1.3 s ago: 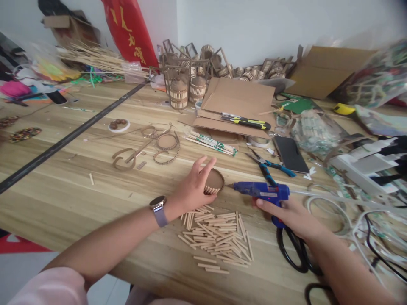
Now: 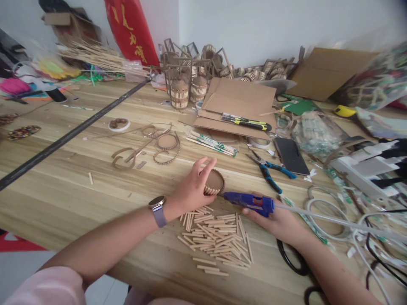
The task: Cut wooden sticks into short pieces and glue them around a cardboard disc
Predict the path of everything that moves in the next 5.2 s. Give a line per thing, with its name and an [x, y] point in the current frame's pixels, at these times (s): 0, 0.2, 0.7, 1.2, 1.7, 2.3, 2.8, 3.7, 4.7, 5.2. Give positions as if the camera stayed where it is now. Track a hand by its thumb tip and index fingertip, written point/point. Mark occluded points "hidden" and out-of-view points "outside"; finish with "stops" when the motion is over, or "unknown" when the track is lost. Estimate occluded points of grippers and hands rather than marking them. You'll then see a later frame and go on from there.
blue hot glue gun: [252, 202] [252, 202] [252, 202] [259, 188] [248, 183] stops
right hand: [242, 207]/[244, 210] [242, 207]/[243, 209] [242, 207]/[244, 209] [251, 189]/[247, 200] [252, 193]/[249, 191] [231, 215]/[223, 218] [230, 199]/[224, 199] [222, 194]/[219, 196] [227, 193]/[220, 185] [247, 193]/[250, 190]

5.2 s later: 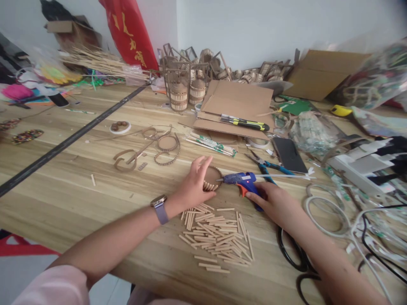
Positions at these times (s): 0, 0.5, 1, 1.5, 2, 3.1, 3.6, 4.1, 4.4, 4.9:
blue hot glue gun: [245, 181] [260, 179] [252, 191] [248, 195] [246, 195] [249, 191] [244, 178] stops
short wooden stick: [225, 209] [225, 209] [225, 209] [225, 209] [225, 209] [225, 209] [225, 209] [223, 210] [231, 185] [218, 188]
right hand: [247, 192]/[249, 190] [252, 189]/[257, 194] [242, 200]/[241, 200] [240, 201]/[235, 200] [239, 202]/[236, 201] [240, 197]/[236, 195] [250, 186]/[251, 187] [226, 207]/[223, 213] [230, 189]/[225, 187] [217, 188]/[218, 191]

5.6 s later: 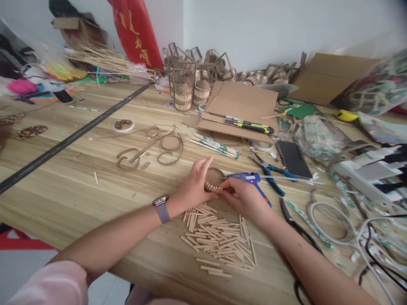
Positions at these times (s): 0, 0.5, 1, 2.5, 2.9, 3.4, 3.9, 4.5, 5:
blue hot glue gun: [249, 181] [249, 181] [248, 180] [257, 193] [252, 198] [250, 199] [250, 199] [250, 198] [248, 180]
right hand: [222, 190]/[219, 193] [222, 191]/[218, 193] [249, 182]/[249, 185] [248, 201]/[252, 209] [243, 204]/[242, 205] [242, 204]/[239, 206] [242, 204]/[240, 206] [242, 203]/[240, 206] [242, 184]/[242, 191]

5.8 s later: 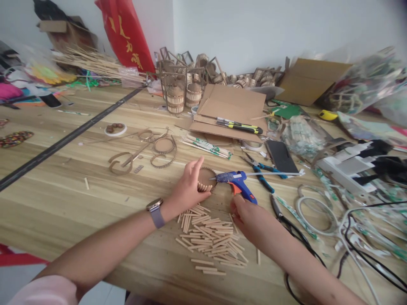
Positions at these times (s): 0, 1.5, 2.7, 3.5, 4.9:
blue hot glue gun: [236, 180] [236, 180] [233, 180] [244, 170] [242, 193]
short wooden stick: [233, 208] [212, 189] hidden hidden hidden
right hand: [240, 215]/[233, 212] [218, 188]/[206, 175] [225, 183]/[222, 179] [241, 184]/[245, 179] [234, 200]/[229, 198]

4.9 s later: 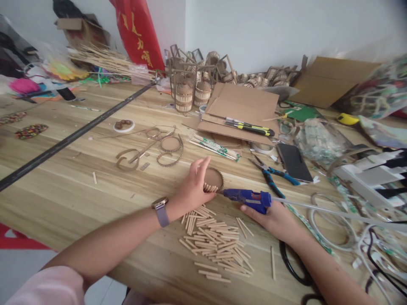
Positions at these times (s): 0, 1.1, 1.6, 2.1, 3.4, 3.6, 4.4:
blue hot glue gun: [250, 198] [249, 198] [249, 198] [253, 193] [247, 182] stops
short wooden stick: [246, 227] [246, 227] [246, 227] [246, 227] [243, 223] [246, 208] [220, 192]
right hand: [241, 205]/[236, 202] [241, 205]/[235, 201] [241, 205]/[235, 202] [242, 200]/[240, 197] [242, 219]/[241, 223] [243, 208]/[242, 213] [224, 190]/[221, 195]

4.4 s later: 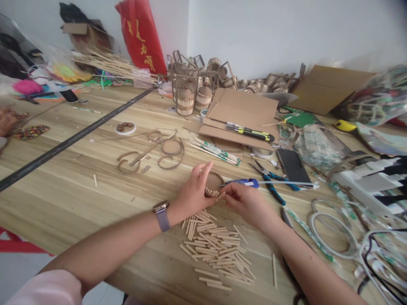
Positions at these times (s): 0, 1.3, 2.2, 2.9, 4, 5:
blue hot glue gun: [249, 185] [245, 186] [263, 194] [252, 196] [250, 197] [253, 193]
right hand: [225, 194]/[221, 199] [241, 187]/[235, 185] [254, 205]/[259, 210] [245, 201]/[249, 211] [243, 201]/[242, 207] [244, 197]/[248, 209]

